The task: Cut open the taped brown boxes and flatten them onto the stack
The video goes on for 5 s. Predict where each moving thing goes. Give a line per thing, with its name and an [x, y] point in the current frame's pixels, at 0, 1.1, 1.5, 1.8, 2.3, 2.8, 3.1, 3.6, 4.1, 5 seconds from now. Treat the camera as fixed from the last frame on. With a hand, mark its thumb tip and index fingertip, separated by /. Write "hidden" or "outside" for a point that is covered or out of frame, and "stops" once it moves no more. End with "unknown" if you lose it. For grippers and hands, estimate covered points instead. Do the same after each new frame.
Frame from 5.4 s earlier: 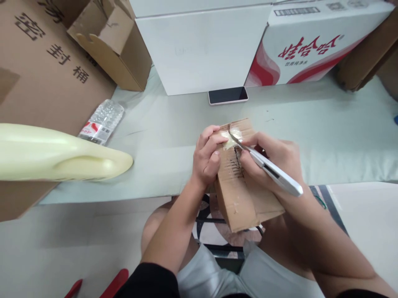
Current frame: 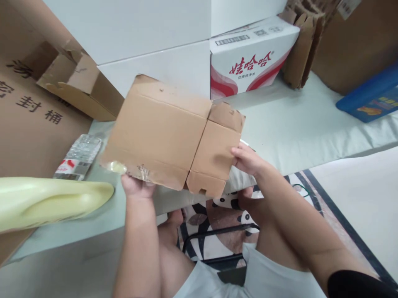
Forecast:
small brown cardboard box: [174, 137] [315, 54] stops
small brown box with clear tape: [84, 89] [84, 89] [84, 89] [84, 89] [89, 98] [154, 182] [171, 163] [183, 167] [158, 151] [196, 147]
white utility knife: [244, 143] [244, 143] [244, 143] [244, 143] [244, 143] [244, 143] [244, 143] [244, 143] [244, 143] [235, 138]
left hand: [116, 154]/[131, 148] [144, 150]/[156, 147] [123, 163]/[136, 158] [146, 166]/[151, 166] [111, 170]/[116, 170] [89, 166]/[84, 155] [103, 158]/[120, 156] [138, 155]/[144, 145] [117, 152]/[134, 149] [184, 164]/[183, 149]
right hand: [228, 147]/[220, 146] [292, 87]/[306, 88] [204, 143]/[203, 139] [123, 143]/[117, 136] [93, 114]/[92, 117] [198, 205]/[183, 208] [203, 183]/[191, 172] [207, 185]/[195, 174] [216, 170]/[204, 141] [237, 143]/[238, 135]

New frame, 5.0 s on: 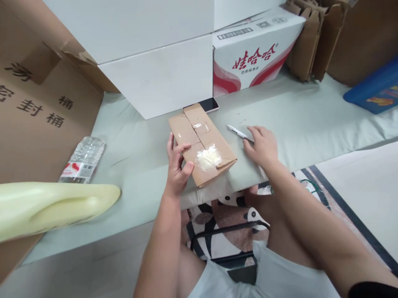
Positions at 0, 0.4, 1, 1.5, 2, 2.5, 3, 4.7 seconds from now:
small brown box with clear tape: [202, 145] [206, 145] [205, 142] [204, 141] [204, 145] [188, 141] [201, 132] [200, 161]
white utility knife: [241, 134] [291, 122] [260, 159] [259, 163] [300, 157] [233, 140] hidden hidden
left hand: [193, 162]/[190, 147] [194, 159]/[195, 147] [199, 164]/[211, 156] [199, 163]/[210, 156] [193, 163]/[199, 151] [164, 153]/[164, 148] unknown
right hand: [244, 140]/[244, 131] [265, 134]/[271, 138] [228, 152]/[223, 155] [227, 159]/[221, 161] [269, 141]/[256, 147] [238, 145]/[230, 135] [220, 155]/[218, 141] [251, 147]/[233, 145]

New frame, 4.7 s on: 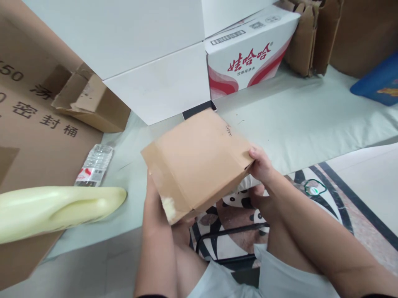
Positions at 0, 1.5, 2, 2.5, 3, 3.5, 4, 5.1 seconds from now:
small brown box with clear tape: [199, 164] outside [320, 43] stops
small brown box with torn flap: [93, 103] [93, 103] [93, 103] [93, 103] [99, 108] [116, 125] [189, 173] [205, 170]
right hand: [245, 149]/[229, 147] outside [271, 143]/[268, 137] [182, 155]/[179, 150] [76, 131]/[82, 127] [112, 143]/[117, 142] [205, 180]/[205, 187] [230, 183]/[212, 172]

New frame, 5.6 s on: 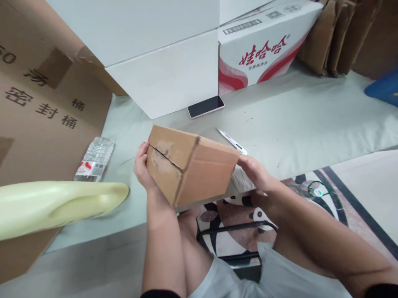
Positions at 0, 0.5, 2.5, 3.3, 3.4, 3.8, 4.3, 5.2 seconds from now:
small brown box with torn flap: [192, 166] [217, 137] [223, 137] [220, 136] [224, 137] [222, 135] [222, 135] [217, 133]
white utility knife: [232, 142] hidden hidden [266, 192] [271, 196] [272, 200] [275, 206] [318, 188]
right hand: [245, 157]/[221, 160] [245, 156]/[235, 137] unknown

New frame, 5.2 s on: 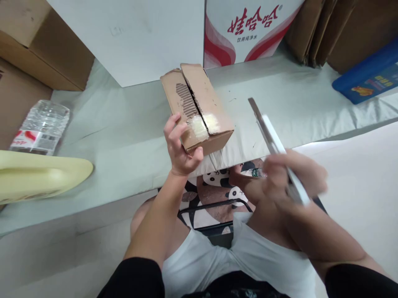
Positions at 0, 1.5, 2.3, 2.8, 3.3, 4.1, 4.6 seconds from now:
small brown box with torn flap: [197, 109] [211, 109] [211, 120] [200, 142] [187, 122] [210, 169] hidden
white utility knife: [279, 153] hidden hidden hidden hidden hidden [233, 112]
left hand: [202, 153]/[186, 127] [174, 127]/[177, 132] [168, 131]/[170, 125] [162, 133]/[157, 134] [142, 124]/[150, 131] [161, 133]/[167, 140] unknown
right hand: [263, 160]/[256, 159] [222, 137]/[225, 121] [255, 116]/[251, 123] unknown

